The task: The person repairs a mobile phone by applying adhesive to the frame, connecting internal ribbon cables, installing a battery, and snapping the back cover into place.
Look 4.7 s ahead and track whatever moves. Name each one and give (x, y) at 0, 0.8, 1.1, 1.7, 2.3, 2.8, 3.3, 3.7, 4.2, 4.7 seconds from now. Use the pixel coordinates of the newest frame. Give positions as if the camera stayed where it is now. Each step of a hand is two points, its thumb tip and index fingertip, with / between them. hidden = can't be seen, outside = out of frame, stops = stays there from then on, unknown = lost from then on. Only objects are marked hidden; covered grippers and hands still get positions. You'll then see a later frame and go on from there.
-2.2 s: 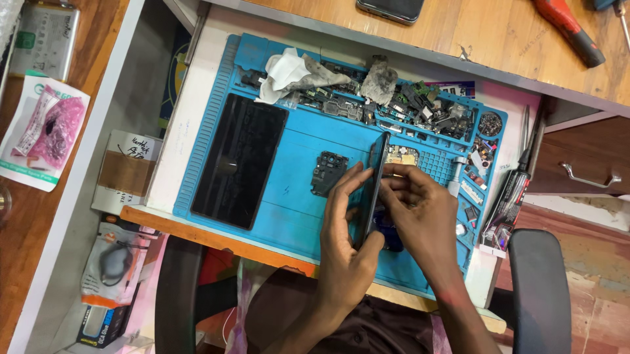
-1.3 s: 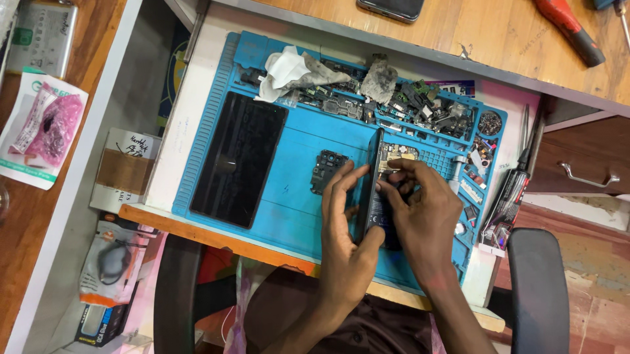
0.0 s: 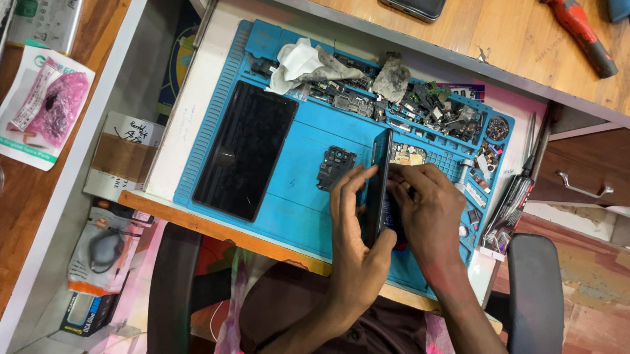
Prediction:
dark POCO phone back cover: (378, 187) (376, 186) (376, 186) (375, 182) (371, 182) (373, 183) (371, 185) (373, 187) (387, 207) (370, 184)
black plastic motherboard cover: (336, 168) (336, 168) (336, 168) (336, 168) (336, 168) (336, 168) (336, 168) (336, 168) (326, 169) (333, 99)
left hand: (387, 232)/(371, 171) (386, 232)/(368, 170) (386, 230)/(368, 167) (384, 227)/(366, 165) (383, 224)/(364, 164) (385, 227)/(364, 167) (384, 229)/(363, 168) (385, 226)/(366, 168) (402, 236)/(374, 174) (383, 225)/(357, 167)
right hand: (391, 181)/(392, 166) (392, 184)/(392, 172) (398, 198)/(392, 173) (399, 186)/(391, 170) (389, 180)/(393, 169) (392, 180)/(391, 169) (405, 206)/(387, 175) (411, 185)/(393, 169) (325, 166)/(337, 132) (350, 98)/(349, 84)

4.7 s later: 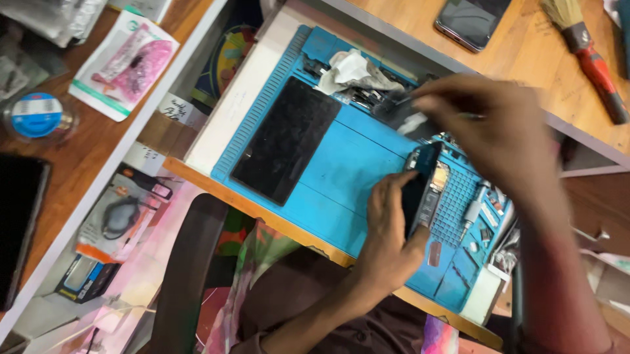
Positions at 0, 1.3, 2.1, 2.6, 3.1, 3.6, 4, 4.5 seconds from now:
dark POCO phone back cover: (418, 189) (423, 186) (417, 181) (419, 184) (443, 190) (442, 200) (439, 204) (452, 214)
black smartphone body: (429, 201) (429, 201) (429, 201) (429, 201) (429, 201) (429, 201) (439, 204) (452, 214)
black plastic motherboard cover: (399, 110) (442, 174) (431, 179) (436, 176) hidden hidden hidden hidden
left hand: (425, 228)/(409, 172) (432, 214)/(414, 171) (427, 217)/(410, 170) (431, 213)/(412, 170) (457, 229)/(432, 173) (466, 245)/(438, 183) (430, 249)/(439, 187) (446, 253)/(432, 184)
right hand: (429, 108)/(426, 97) (434, 174)/(440, 157) (427, 161)/(430, 149) (446, 165)/(447, 151) (467, 178)/(465, 162) (475, 175)/(468, 158) (462, 177)/(465, 162) (487, 196)/(477, 187)

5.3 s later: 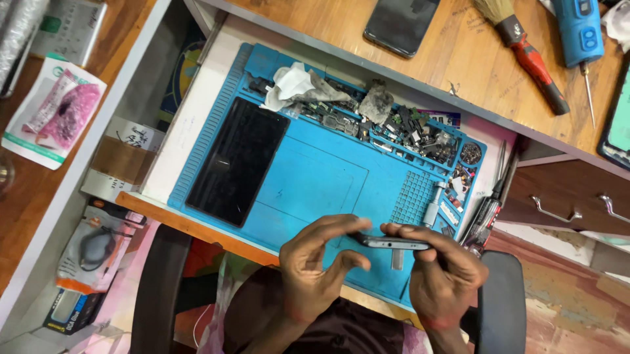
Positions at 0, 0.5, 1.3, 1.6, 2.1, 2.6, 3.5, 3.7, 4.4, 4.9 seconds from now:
dark POCO phone back cover: (392, 244) (382, 253) (375, 245) (369, 244) (340, 276) (332, 276) (338, 284) (341, 270) (367, 347) (352, 284)
black smartphone body: (392, 241) (381, 250) (375, 242) (368, 241) (340, 260) (331, 259) (336, 264) (337, 256) (353, 322) (350, 278)
left hand: (369, 254)/(362, 223) (357, 249)/(356, 241) (352, 241)/(352, 225) (350, 244)/(355, 227) (340, 249)/(335, 244) (334, 253)/(328, 244) (333, 269)/(321, 251) (313, 274)/(310, 248) (303, 346)/(305, 329) (334, 253)/(351, 251)
right hand: (421, 242)/(409, 233) (414, 258)/(395, 240) (402, 249)/(402, 230) (395, 248)/(393, 236) (374, 252)/(379, 240) (375, 256)/(378, 240) (380, 263)/(389, 236) (391, 265)/(396, 233) (431, 319)/(413, 286) (356, 289)/(367, 274)

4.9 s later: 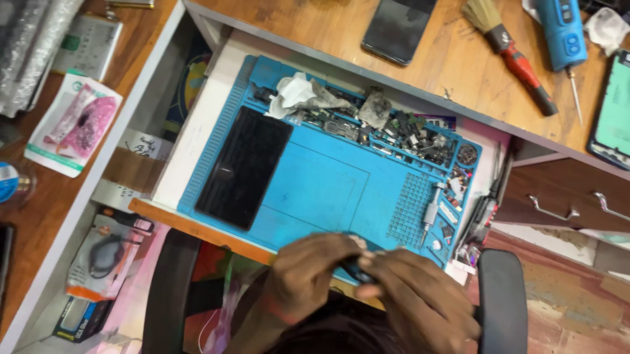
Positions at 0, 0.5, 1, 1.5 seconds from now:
dark POCO phone back cover: (360, 270) (361, 248) (335, 234) (331, 226)
black smartphone body: (358, 264) (361, 243) (335, 231) (331, 223)
left hand: (341, 244)/(357, 240) (336, 230)/(348, 219) (329, 226)/(336, 217) (329, 231)/(330, 220)
right hand: (365, 274)/(374, 258) (377, 245)/(375, 225) (367, 234)/(362, 216) (369, 228)/(363, 207)

